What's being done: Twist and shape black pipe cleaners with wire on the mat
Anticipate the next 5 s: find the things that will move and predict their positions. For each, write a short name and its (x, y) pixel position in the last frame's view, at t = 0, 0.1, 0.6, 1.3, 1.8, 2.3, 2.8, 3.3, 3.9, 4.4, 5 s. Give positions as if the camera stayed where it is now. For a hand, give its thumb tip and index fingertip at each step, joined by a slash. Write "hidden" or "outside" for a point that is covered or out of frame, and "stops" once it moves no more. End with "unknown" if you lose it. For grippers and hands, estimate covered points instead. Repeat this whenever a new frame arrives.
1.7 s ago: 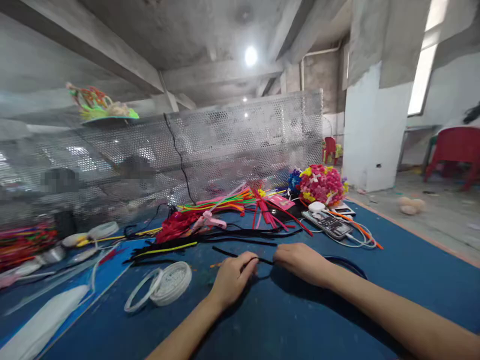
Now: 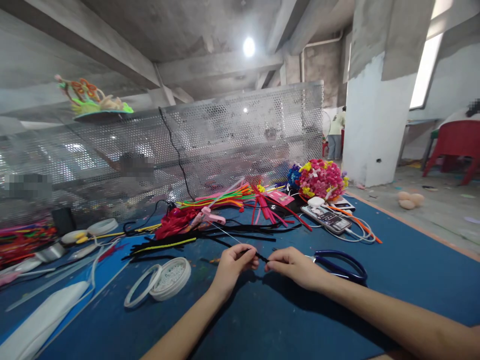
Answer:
black pipe cleaner with thin wire: (262, 257) (262, 257) (262, 254) (260, 255) (266, 262) (268, 255) (265, 257) (270, 252) (270, 262) (267, 255) (269, 257)
left hand: (257, 250)/(256, 253) (258, 250)/(257, 253) (257, 248)/(258, 252) (266, 258)/(268, 258) (260, 262)/(264, 263) (265, 265)/(272, 267) (251, 253)/(257, 248) (264, 264)/(269, 257) (261, 261)/(266, 267) (255, 257)/(260, 256) (262, 264)/(263, 262)
right hand: (268, 266)/(266, 276) (268, 265)/(270, 279) (269, 262)/(272, 271) (270, 253)/(265, 252) (275, 264)/(278, 269) (277, 244)/(273, 248) (280, 268)/(279, 272) (283, 235)/(283, 240) (283, 278)/(287, 278) (283, 256)/(283, 266) (280, 247)/(273, 252)

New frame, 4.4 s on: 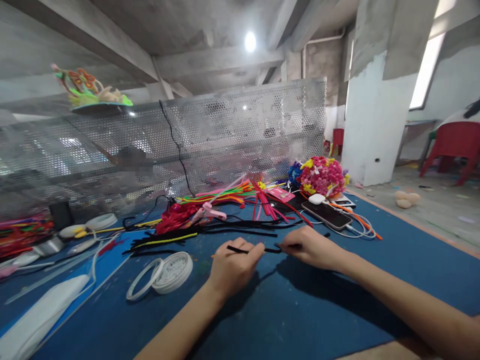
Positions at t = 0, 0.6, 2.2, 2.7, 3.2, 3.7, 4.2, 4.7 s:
black pipe cleaner with thin wire: (270, 250) (271, 251) hidden hidden (252, 241) (253, 235) stops
left hand: (258, 251)/(263, 250) (265, 258)/(265, 256) unknown
right hand: (286, 251)/(285, 260) (283, 242)/(275, 247) (278, 188)/(279, 185) (280, 187)/(280, 184) (279, 188)/(279, 185) (289, 199)/(286, 198) (288, 194)/(277, 195) (294, 190)/(281, 189)

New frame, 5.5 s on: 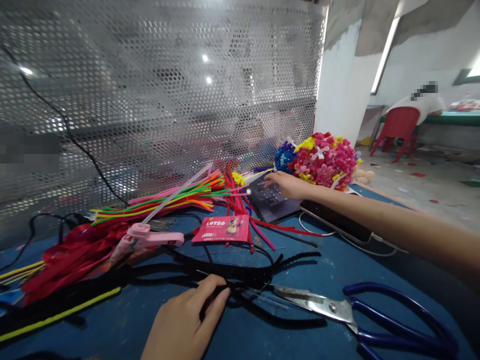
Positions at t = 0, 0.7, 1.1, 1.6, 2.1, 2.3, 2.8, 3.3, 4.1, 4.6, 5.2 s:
black pipe cleaner with thin wire: (235, 282) (236, 284) (237, 285) (245, 290) (258, 303) (259, 350) (264, 314) (255, 319) (274, 333) (267, 331) (268, 351)
left hand: (225, 291)/(229, 291) (225, 293)/(229, 291) (227, 297)/(231, 293) (232, 300)/(237, 296) (246, 302)/(250, 315) (249, 346)/outside (264, 343)/outside (235, 350)/(244, 330) (263, 358)/(273, 338) outside/(268, 351) (249, 347)/(260, 332)
right hand: (285, 190)/(264, 185) (288, 189)/(273, 185) (278, 192)/(259, 185) (273, 296)/(264, 294) (276, 308)/(275, 308) (287, 354)/(287, 347) (287, 286)/(284, 293) (280, 301)/(285, 306) (303, 316)/(297, 321) (278, 300)/(281, 305) outside

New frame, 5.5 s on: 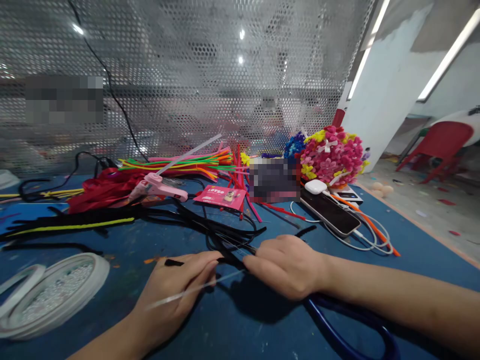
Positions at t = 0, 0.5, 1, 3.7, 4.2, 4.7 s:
black pipe cleaner with thin wire: (233, 261) (229, 265) (228, 276) hidden (253, 280) (253, 280)
left hand: (212, 267)/(227, 261) (214, 278)/(225, 267) (214, 266)/(223, 270) unknown
right hand: (257, 271)/(246, 266) (248, 262)/(243, 259) (248, 287)/(243, 281) (330, 195)/(318, 182) (330, 196)/(317, 184) (322, 211)/(309, 202)

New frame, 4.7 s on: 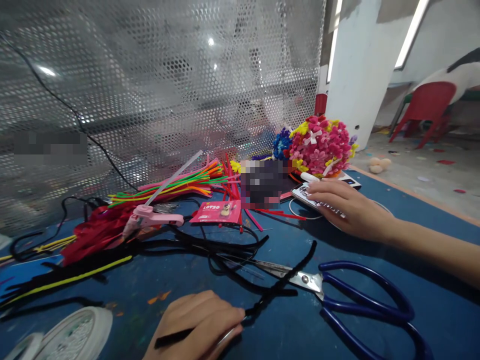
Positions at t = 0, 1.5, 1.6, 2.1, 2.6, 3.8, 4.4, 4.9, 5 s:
black pipe cleaner with thin wire: (263, 302) (257, 229) (258, 230) (255, 240) (254, 236) (256, 266) (252, 250) (270, 261) (272, 261)
left hand: (231, 326)/(246, 317) (258, 233)/(259, 245) (258, 236)/(260, 239) (252, 239)/(252, 252) (246, 245)/(256, 241) (258, 272)/(255, 279) (247, 251)/(251, 269) (257, 267)/(259, 267) (257, 266)/(259, 273)
right hand: (322, 208)/(306, 202) (267, 225)/(269, 229) (269, 226)/(271, 232) (262, 252)/(263, 253) (266, 232)/(254, 228) (266, 273)/(260, 267) (269, 249)/(252, 244) (277, 189)/(278, 183) (291, 179)/(297, 175)

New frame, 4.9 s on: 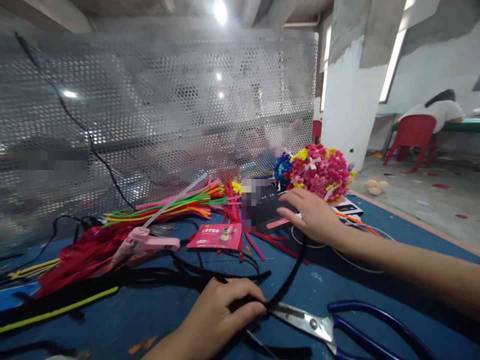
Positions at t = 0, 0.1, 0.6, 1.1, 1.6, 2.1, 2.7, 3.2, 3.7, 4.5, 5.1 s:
black pipe cleaner with thin wire: (276, 299) (278, 299) (277, 300) (278, 301) (278, 300) (257, 295) (262, 310) (266, 315) (260, 308) (263, 323) (277, 345)
left hand: (261, 307)/(264, 307) (262, 306)/(263, 315) (262, 304)/(264, 316) (261, 305)/(263, 315) (262, 306)/(262, 317) (250, 286)/(255, 299) (259, 317)/(267, 308) (245, 319)/(258, 305) (222, 305)/(208, 331) (264, 336)/(261, 305) unknown
right hand: (282, 215)/(283, 208) (295, 204)/(300, 200) (292, 195)/(304, 211) (303, 179)/(307, 214) (310, 177)/(318, 214) (269, 301)/(272, 305) (292, 318)/(270, 313) (293, 328)/(279, 320) (304, 308)/(289, 311) (282, 327)/(276, 323) (286, 350)/(286, 349)

